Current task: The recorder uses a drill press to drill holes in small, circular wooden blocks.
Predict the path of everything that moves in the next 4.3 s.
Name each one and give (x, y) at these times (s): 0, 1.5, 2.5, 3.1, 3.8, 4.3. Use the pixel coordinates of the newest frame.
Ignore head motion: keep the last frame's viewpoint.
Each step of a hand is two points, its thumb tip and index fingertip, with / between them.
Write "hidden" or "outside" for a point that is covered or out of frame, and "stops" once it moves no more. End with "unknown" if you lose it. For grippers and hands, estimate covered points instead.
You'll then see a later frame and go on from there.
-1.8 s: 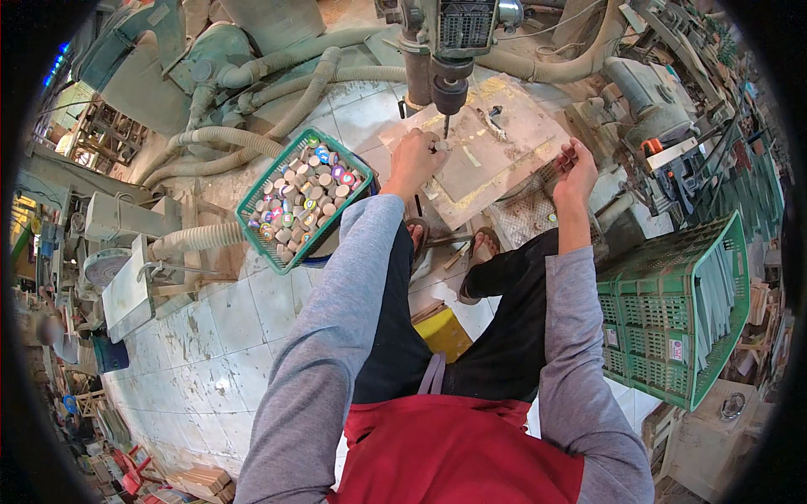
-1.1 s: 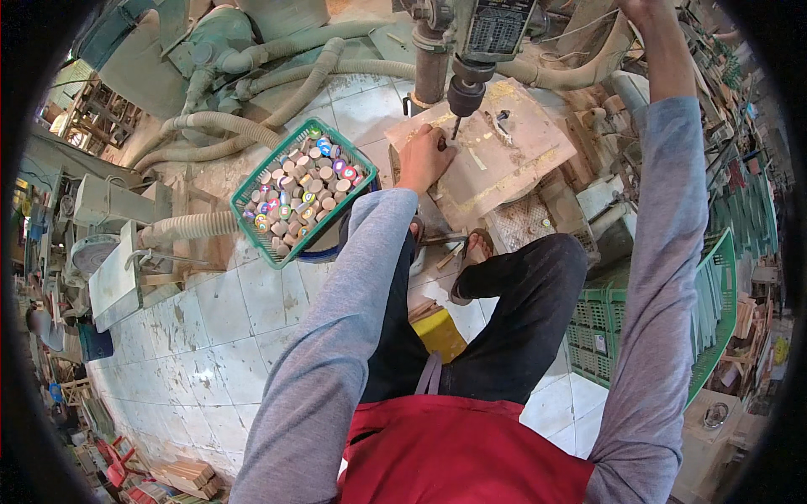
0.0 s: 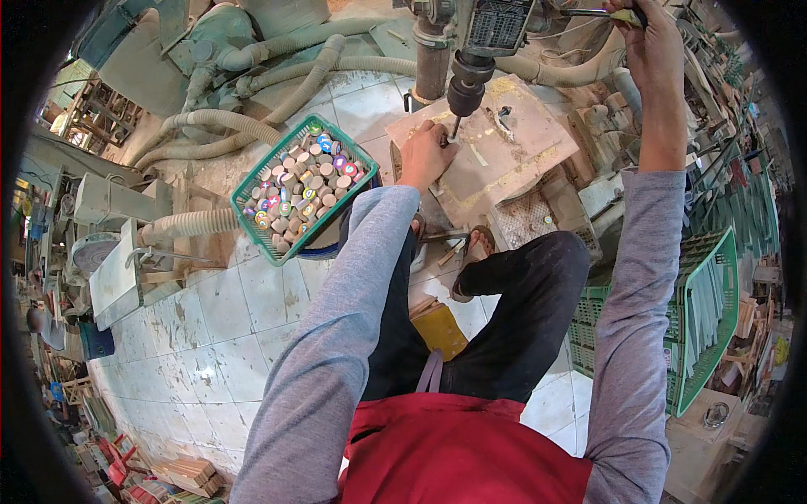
round wooden block with green number sticker: (450, 142) (451, 144) (462, 169) (472, 166) (504, 154) (489, 160)
small round wooden block: hidden hidden hidden hidden (329, 167) (363, 147)
drill press feed handle: (627, 16) (625, 72) hidden hidden hidden hidden
left hand: (456, 148)/(443, 140) (455, 147)/(444, 138) (453, 166)/(468, 164) (458, 170)/(472, 166) (347, 179)/(341, 173) (360, 150)/(366, 144)
right hand: outside (647, 65)/(633, 45) (507, 154)/(499, 147) (478, 178)/(477, 156) (512, 157)/(507, 144) (504, 163)/(484, 150)

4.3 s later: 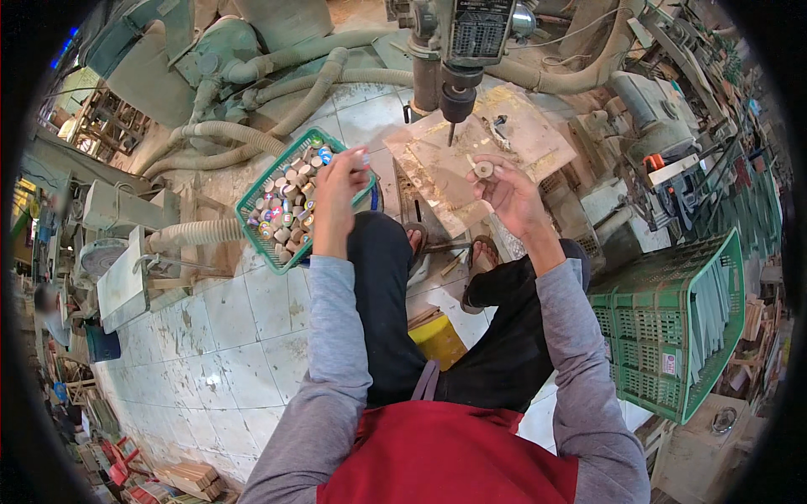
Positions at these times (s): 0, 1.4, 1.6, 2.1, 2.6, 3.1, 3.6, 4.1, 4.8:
round wooden block with green number sticker: (483, 169) (503, 161) stops
small round wooden block: (361, 159) (451, 174) (434, 168) (402, 171) (372, 174) (436, 169) (439, 167) (405, 148) (434, 162)
left hand: (357, 162)/(364, 156) (445, 171)/(456, 166) (431, 169)/(434, 160) (370, 177)/(366, 169) (384, 172)/(382, 157) (443, 181)/(435, 165) (446, 177)/(434, 160) (407, 154)/(397, 149) (438, 172)/(429, 157)
right hand: (498, 172)/(478, 159) (499, 170)/(505, 155) (497, 169)/(501, 156) (495, 168)/(497, 156) (504, 166)/(504, 153) (504, 164)/(508, 151) (512, 151)/(512, 145) (556, 149)/(547, 144) (560, 146)/(552, 138)

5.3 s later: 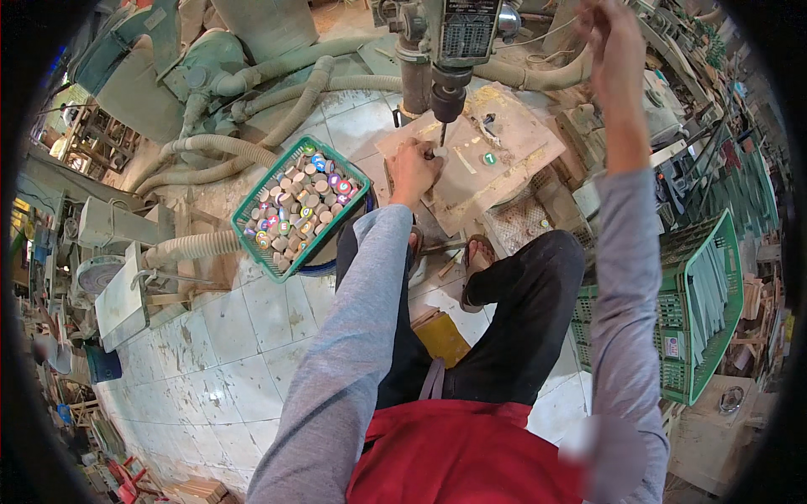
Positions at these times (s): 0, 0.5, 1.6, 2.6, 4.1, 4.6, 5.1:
drill press feed handle: hidden hidden (588, 10) (588, 62) hidden hidden hidden
left hand: (443, 162)/(434, 147) (444, 161)/(435, 147) (445, 161)/(436, 147) (442, 160)/(434, 148) (423, 159)/(419, 162) (310, 224)/(304, 225) (258, 218)/(261, 208)
right hand: (607, 1)/outside outside outside (610, 56)/(594, 40) (588, 140)/(582, 136) (573, 139)/(564, 135) (569, 140)/(561, 136)

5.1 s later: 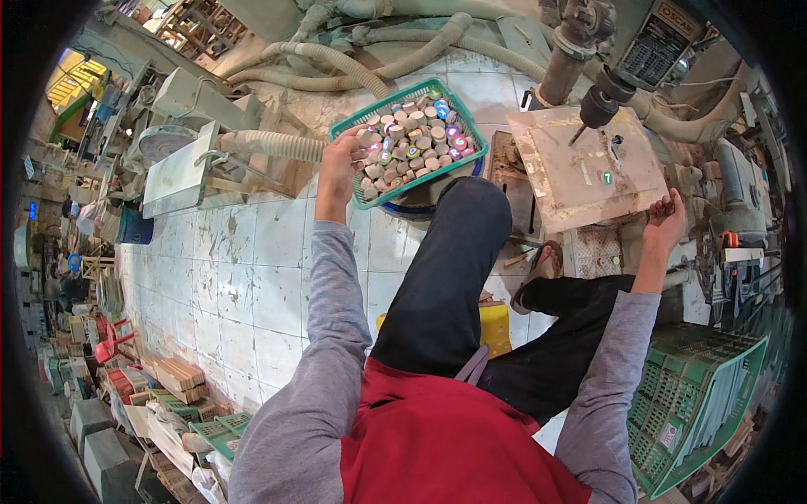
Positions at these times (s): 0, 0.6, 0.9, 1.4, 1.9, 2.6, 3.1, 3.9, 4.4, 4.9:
small round wooden block: (363, 137) (566, 122) (526, 127) (538, 146) (550, 158) (557, 147) stops
drill press feed handle: hidden hidden hidden hidden hidden hidden hidden (746, 98) (747, 113) (738, 143)
left hand: (363, 138)/(367, 130) (558, 133)/(558, 119) (535, 138)/(531, 126) (538, 153)/(531, 140) (548, 165)/(547, 150) (560, 159)/(556, 145) stops
right hand: (677, 196)/(671, 188) (669, 191)/(666, 187) (669, 191)/(663, 186) (665, 190)/(660, 182) (663, 186)/(656, 179) (676, 180)/(668, 173) unknown

